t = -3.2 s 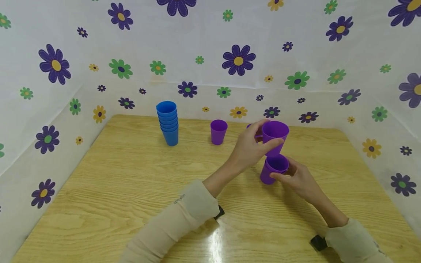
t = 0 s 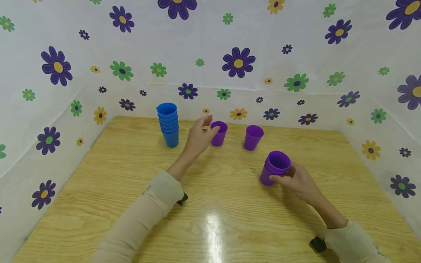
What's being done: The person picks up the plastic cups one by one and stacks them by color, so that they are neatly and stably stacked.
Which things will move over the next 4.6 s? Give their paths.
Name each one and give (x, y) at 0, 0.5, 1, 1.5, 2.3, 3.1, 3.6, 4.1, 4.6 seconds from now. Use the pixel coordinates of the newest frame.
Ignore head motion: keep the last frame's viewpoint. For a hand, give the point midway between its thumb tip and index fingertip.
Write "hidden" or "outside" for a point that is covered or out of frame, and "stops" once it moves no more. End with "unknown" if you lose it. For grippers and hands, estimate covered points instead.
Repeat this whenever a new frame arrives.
purple plastic cup: (219, 134) (219, 134) (219, 133) (219, 134) (218, 136) (230, 141) (242, 144) (256, 142) (268, 140)
left hand: (217, 121) (215, 124) (219, 128) (221, 128) (221, 129) (235, 135) (248, 138) (261, 136) (272, 133)

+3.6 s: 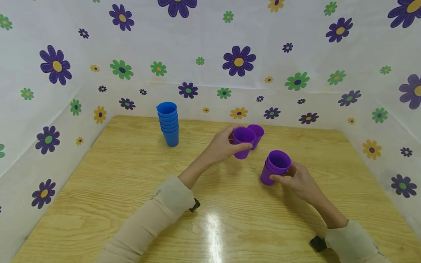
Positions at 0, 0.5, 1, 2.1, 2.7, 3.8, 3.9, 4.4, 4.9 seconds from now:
purple plastic cup: (243, 142) (257, 141) (269, 139) (285, 147) (280, 160) stops
left hand: (248, 137) (261, 135) (273, 132) (289, 140) (288, 143) (252, 129) (249, 129) (250, 131) (253, 131)

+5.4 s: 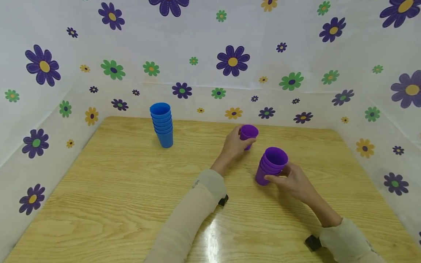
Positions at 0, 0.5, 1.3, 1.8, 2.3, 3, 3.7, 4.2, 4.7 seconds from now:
purple plastic cup: (248, 137) (244, 136) (243, 143) (249, 143) (261, 141) (282, 139) (281, 146) (281, 148) (280, 150)
left hand: (249, 132) (246, 131) (246, 138) (251, 138) (263, 135) (282, 132) (282, 140) stops

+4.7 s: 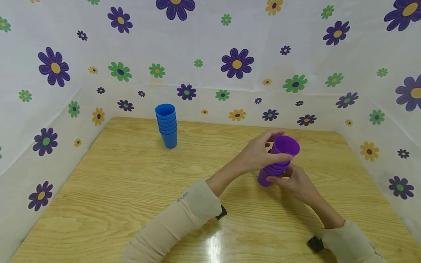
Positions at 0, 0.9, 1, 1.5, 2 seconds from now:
short stack of purple plastic cups: (270, 176) (270, 172) (269, 169) (267, 160) (265, 152)
purple plastic cup: (274, 171) (273, 166) (273, 163) (271, 154) (268, 145)
purple plastic cup: (278, 167) (276, 161) (275, 158) (273, 149) (270, 140)
purple plastic cup: (284, 151) (279, 153) (278, 151) (276, 142) (273, 133)
left hand: (286, 144) (253, 140) (247, 141) (232, 143) (220, 142)
right hand: (268, 170) (268, 167) (267, 164) (265, 155) (262, 146)

